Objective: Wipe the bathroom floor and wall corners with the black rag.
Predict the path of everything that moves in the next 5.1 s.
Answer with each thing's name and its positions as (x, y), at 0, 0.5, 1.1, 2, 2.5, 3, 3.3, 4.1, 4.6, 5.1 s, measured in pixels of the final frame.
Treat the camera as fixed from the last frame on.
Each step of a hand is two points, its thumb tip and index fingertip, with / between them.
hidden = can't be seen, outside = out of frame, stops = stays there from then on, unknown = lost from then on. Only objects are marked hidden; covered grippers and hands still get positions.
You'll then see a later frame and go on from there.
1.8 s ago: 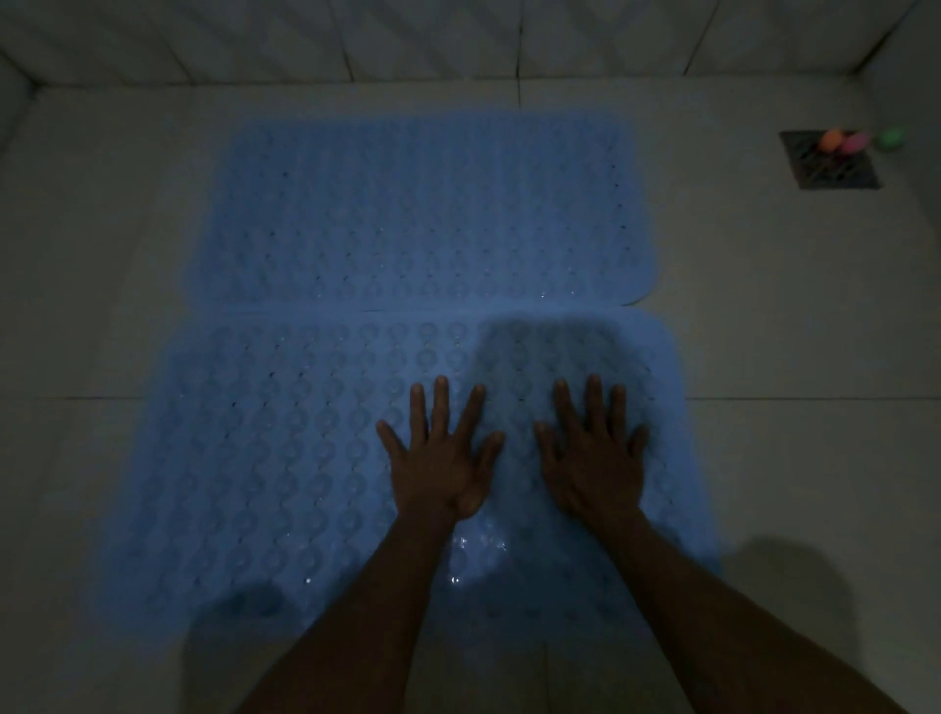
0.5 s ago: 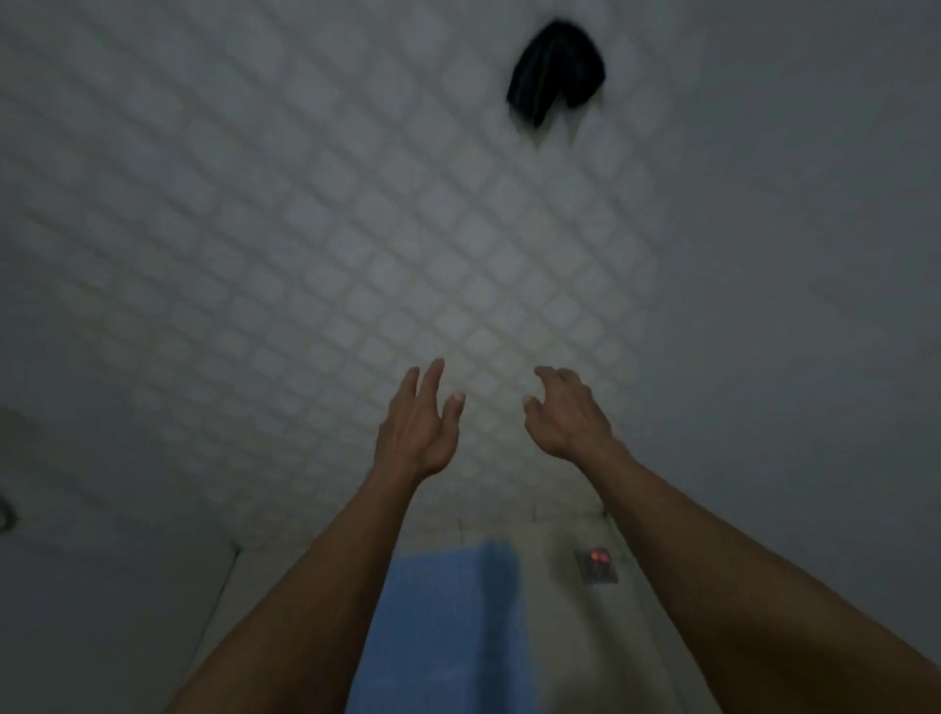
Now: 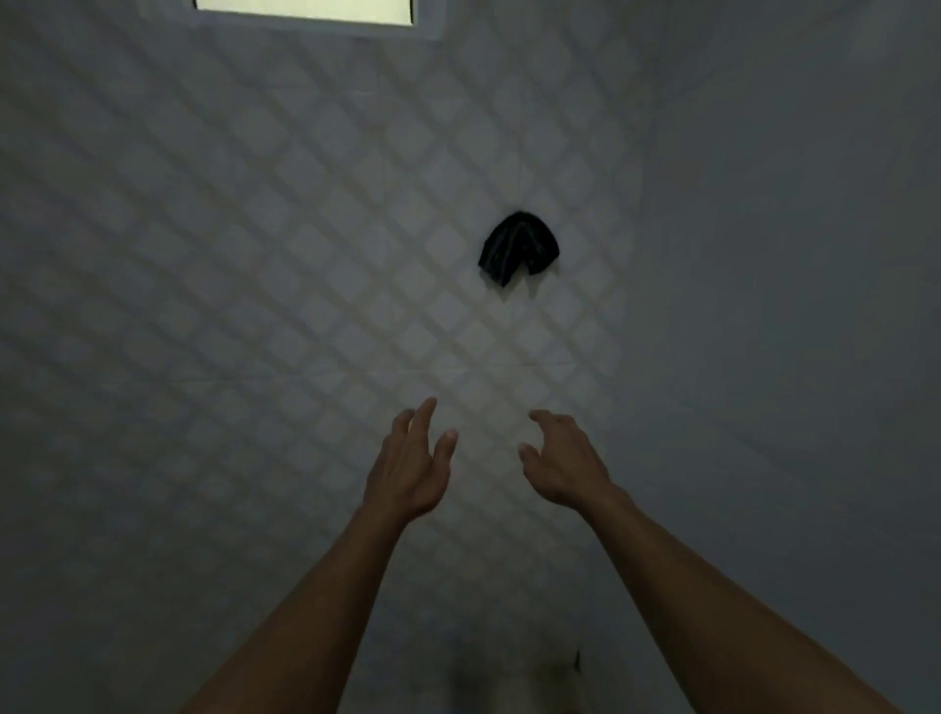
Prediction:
black striped rag: (519, 244) (519, 244) (519, 244) (523, 234) (522, 258) (528, 374) (547, 471) (523, 671) (497, 700) (496, 703)
left hand: (450, 428)/(429, 395) (475, 356)/(460, 332) (518, 279)/(502, 271) (499, 229)/(494, 238) (495, 251)/(495, 258) (502, 356)/(496, 380) (523, 456)/(515, 470) (508, 655)/(503, 651) (489, 688)/(478, 679) (490, 693)/(482, 678)
right hand: (521, 443)/(534, 411) (521, 366)/(535, 337) (553, 279)/(561, 274) (546, 227)/(546, 232) (548, 244)/(543, 248) (547, 353)/(548, 368) (560, 450)/(567, 460) (528, 656)/(530, 658) (504, 686)/(506, 679) (501, 694)/(506, 681)

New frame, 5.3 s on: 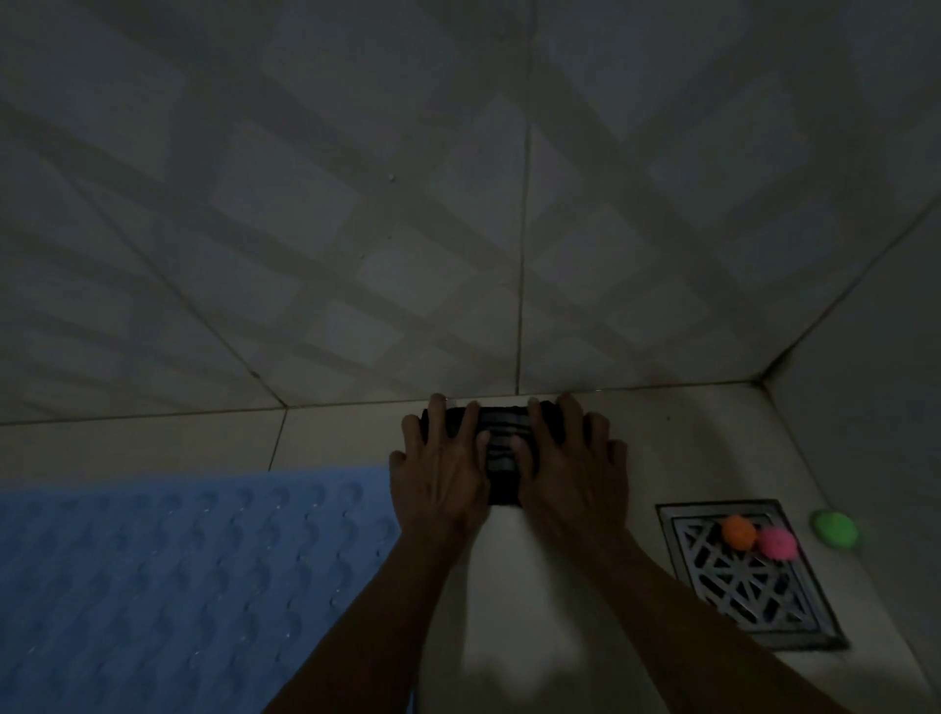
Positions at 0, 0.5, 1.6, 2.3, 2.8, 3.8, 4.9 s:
black striped rag: (503, 453) (504, 446) (513, 547) (509, 687) outside outside hidden
left hand: (484, 432)/(472, 402) (486, 426)/(468, 390) (496, 532)/(469, 479) (487, 668)/(458, 594) outside/(448, 703) outside unknown
right hand: (520, 439)/(540, 405) (525, 431)/(535, 398) (530, 536)/(550, 477) (523, 680)/(545, 596) outside/(553, 696) outside unknown

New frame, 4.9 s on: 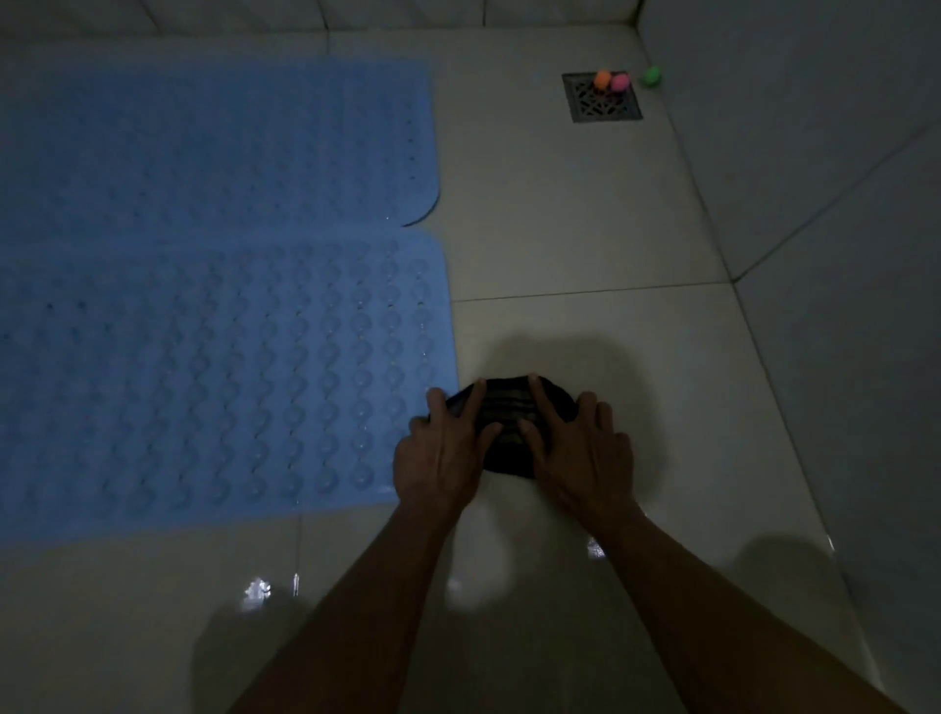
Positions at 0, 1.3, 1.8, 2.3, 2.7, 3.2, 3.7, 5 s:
black striped rag: (509, 425) (405, 595) (274, 599) (130, 610) (25, 633) outside outside outside
left hand: (496, 421)/(475, 377) (380, 612)/(330, 576) (239, 623)/(194, 591) (97, 629)/(42, 609) outside outside outside outside
right hand: (528, 421)/(543, 374) (428, 571)/(405, 521) (290, 565)/(271, 525) (140, 574)/(130, 531) (24, 595)/(20, 557) outside outside outside

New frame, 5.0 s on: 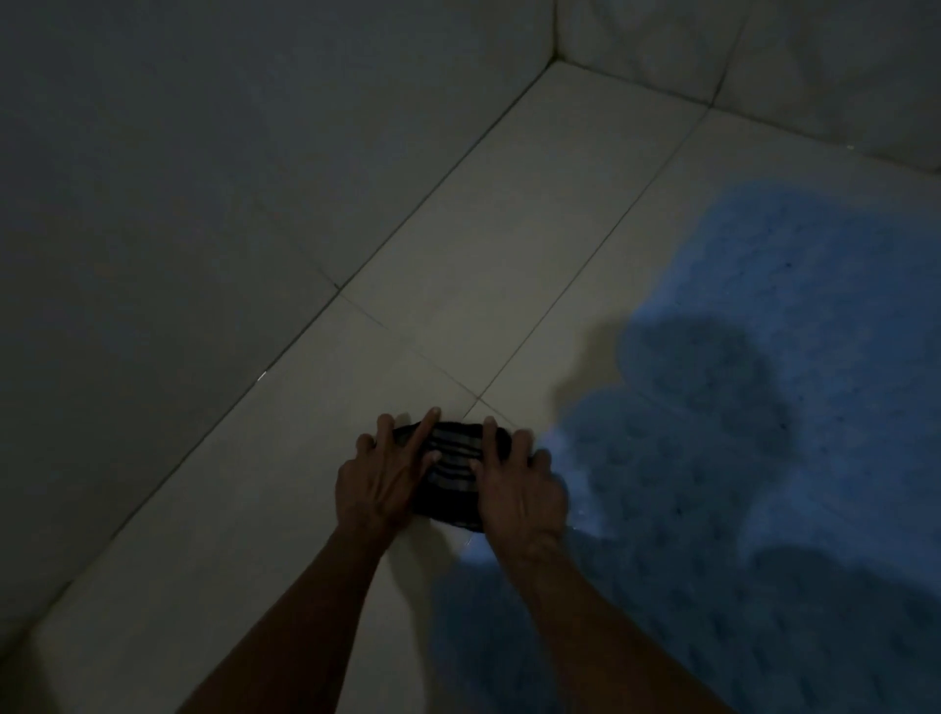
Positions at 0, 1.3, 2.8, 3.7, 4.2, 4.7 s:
black striped rag: (454, 473) (566, 321) (660, 214) (723, 150) (733, 145) (820, 163)
left hand: (436, 447)/(428, 401) (556, 295)/(563, 261) (651, 189)/(654, 155) (713, 125)/(710, 93) (719, 121)/(721, 98) (804, 140)/(801, 121)
right hand: (476, 473)/(498, 433) (590, 314)/(623, 291) (682, 220)/(713, 202) (752, 142)/(776, 128) (767, 135)/(790, 125) (861, 148)/(884, 132)

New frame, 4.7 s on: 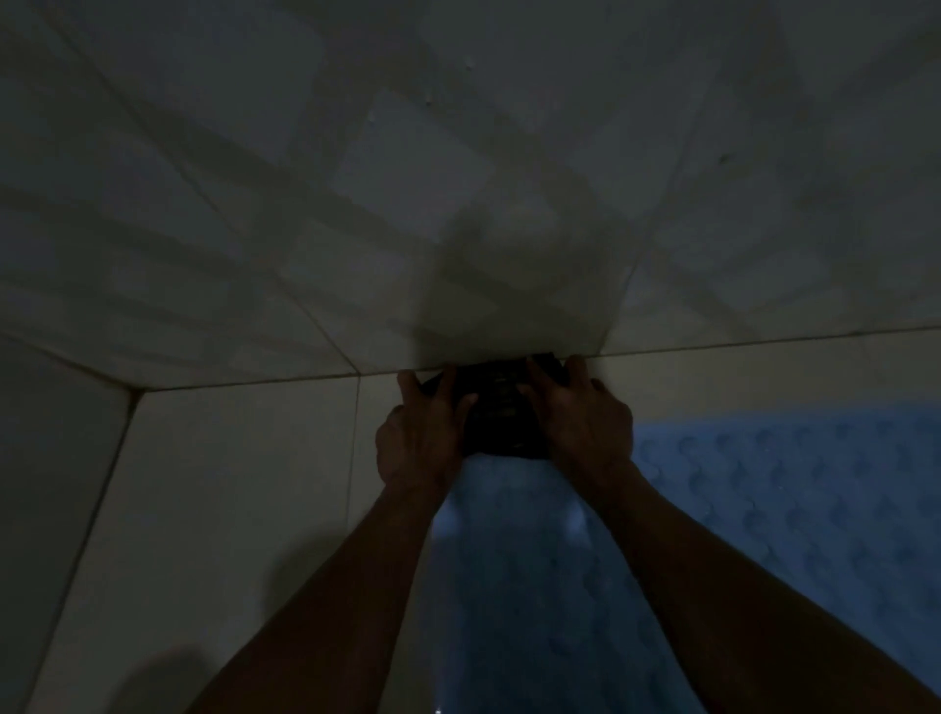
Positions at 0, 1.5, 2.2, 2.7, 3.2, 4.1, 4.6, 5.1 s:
black striped rag: (500, 408) (642, 402) (749, 386) (762, 388) (845, 380) outside outside outside
left hand: (469, 394)/(454, 364) (612, 388)/(588, 357) (726, 373)/(691, 345) (738, 385)/(715, 341) (828, 360)/(774, 336) outside/(892, 324) outside outside
right hand: (524, 387)/(530, 352) (674, 383)/(682, 344) (780, 367)/(781, 333) (789, 402)/(796, 368) (880, 358)/(876, 323) outside outside outside

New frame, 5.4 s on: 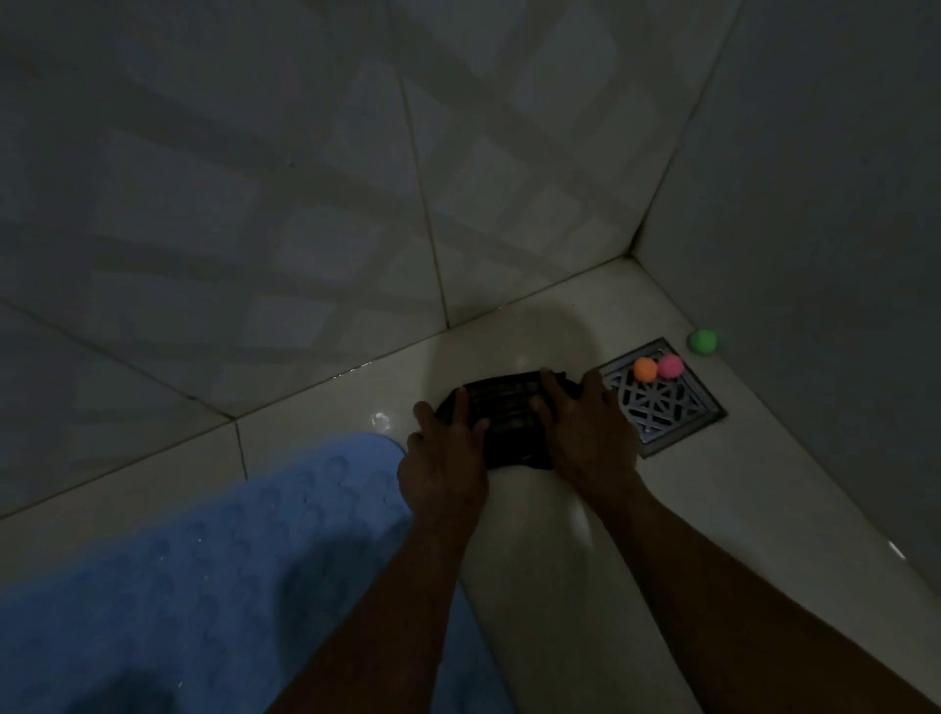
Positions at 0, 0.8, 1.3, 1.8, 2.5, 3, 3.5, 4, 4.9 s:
black striped rag: (510, 420) (525, 562) (466, 498) (340, 325) (303, 158) hidden hidden hidden hidden
left hand: (480, 416)/(453, 387) (486, 550)/(466, 511) (405, 472)/(397, 488) (241, 251)/(292, 297) (217, 90)/(168, 175) unknown
right hand: (540, 396)/(551, 367) (566, 539)/(572, 522) (513, 482)/(529, 465) (345, 248)/(408, 311) (341, 47)/(396, 128) unknown

